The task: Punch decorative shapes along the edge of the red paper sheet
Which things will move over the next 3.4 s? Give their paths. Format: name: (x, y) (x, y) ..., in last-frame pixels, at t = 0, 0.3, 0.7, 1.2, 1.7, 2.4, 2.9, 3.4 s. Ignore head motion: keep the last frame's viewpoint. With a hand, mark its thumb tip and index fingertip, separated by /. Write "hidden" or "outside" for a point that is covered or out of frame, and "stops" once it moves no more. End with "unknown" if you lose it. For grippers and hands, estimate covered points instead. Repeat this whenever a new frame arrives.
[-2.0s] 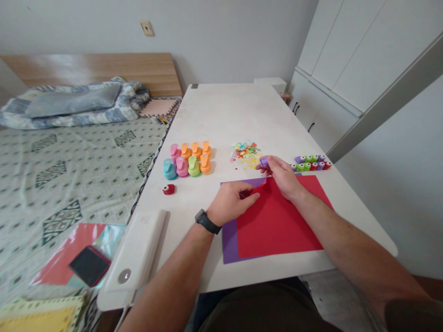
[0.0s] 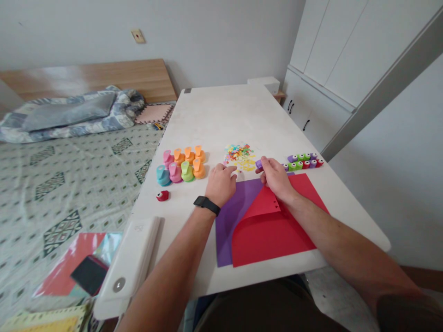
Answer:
red paper sheet: (278, 224) (278, 224) (277, 219) (274, 219) (274, 218) (273, 218) (271, 219) hidden
small purple craft punch: (259, 164) (259, 164) (259, 162) (253, 165) (251, 164) (250, 168) (208, 177) (170, 193)
left hand: (235, 174)/(238, 168) (241, 181)/(239, 180) (244, 196)/(240, 199) (239, 192)/(235, 200) (237, 192)/(234, 200) stops
right hand: (263, 157)/(259, 166) (263, 157)/(259, 165) (264, 157)/(260, 160) (256, 161)/(252, 159) (252, 163)/(251, 160) (256, 161)/(255, 167) (209, 176)/(212, 175) (164, 191)/(171, 190)

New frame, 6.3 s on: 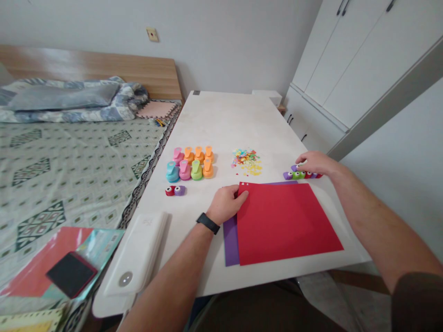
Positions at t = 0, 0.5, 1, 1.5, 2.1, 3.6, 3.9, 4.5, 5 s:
small purple craft punch: (296, 168) (288, 159) (257, 176) (256, 178) (256, 183) (257, 185) (256, 184) (256, 185) (254, 188)
left hand: (247, 192)/(241, 201) (248, 192)/(243, 201) (249, 193)/(243, 200) (249, 193)/(245, 200) (249, 192)/(243, 201) (250, 193)/(244, 201) (249, 192)/(244, 201) (253, 193)/(246, 198) (259, 195)/(251, 195)
right hand: (298, 168)/(297, 164) (288, 160)/(290, 160) (257, 181)/(256, 172) (257, 184)/(252, 174) (256, 190)/(250, 179) (255, 192)/(252, 186) (254, 192)/(251, 187) (253, 191)/(252, 186) (253, 194)/(251, 191)

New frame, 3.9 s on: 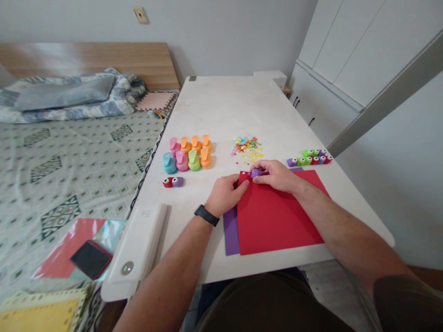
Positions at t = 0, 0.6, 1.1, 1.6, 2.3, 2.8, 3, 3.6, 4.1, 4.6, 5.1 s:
small purple craft punch: (255, 172) (255, 173) (253, 177) (253, 176) (258, 164) (262, 159) (263, 158) (259, 160) (266, 157) stops
left hand: (248, 182)/(243, 191) (252, 182)/(245, 188) (259, 184)/(251, 184) (259, 184)/(248, 186) (251, 183)/(248, 186) (250, 183)/(249, 186) (250, 184)/(250, 186) (250, 185)/(250, 188) stops
right hand: (253, 181)/(251, 176) (252, 181)/(251, 175) (252, 184)/(250, 180) (253, 183)/(251, 179) (256, 168)/(253, 163) (265, 153)/(257, 158) (269, 151)/(259, 159) (261, 156)/(256, 159) (266, 152)/(264, 154) stops

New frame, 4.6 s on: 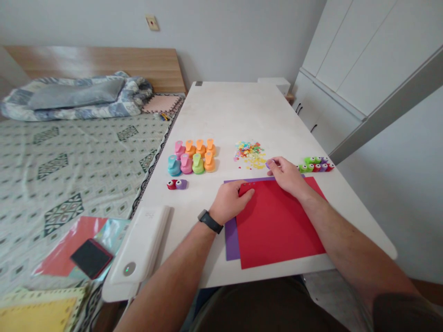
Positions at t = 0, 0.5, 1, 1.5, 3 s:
small purple craft punch: (269, 164) (269, 163) (268, 161) (258, 161) (254, 159)
right hand: (268, 161)/(267, 163) (269, 158)/(268, 162) (271, 157)/(267, 159) (260, 156)/(255, 160) (253, 151)/(252, 159)

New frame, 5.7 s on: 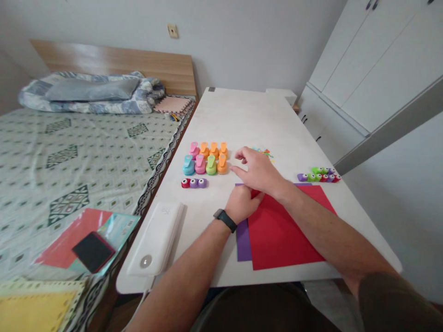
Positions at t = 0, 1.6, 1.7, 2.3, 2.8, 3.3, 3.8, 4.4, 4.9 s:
small green craft punch: (316, 171) (296, 160) (286, 167) (272, 180) stops
right hand: (233, 167)/(235, 160) (299, 162)/(299, 160) (289, 170)/(289, 167) (276, 183)/(276, 180) (275, 185)/(276, 181) stops

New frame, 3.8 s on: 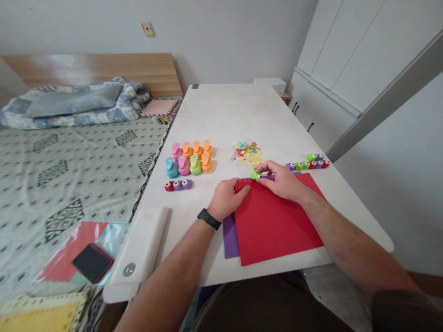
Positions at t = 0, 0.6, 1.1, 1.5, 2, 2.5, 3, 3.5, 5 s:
right hand: (259, 179)/(257, 173) (258, 178)/(256, 173) (259, 180)/(257, 173) (258, 183)/(256, 174) (257, 186)/(252, 177) (256, 187)/(250, 178) (255, 186)/(250, 177) (255, 188)/(249, 178) (256, 188)/(252, 183)

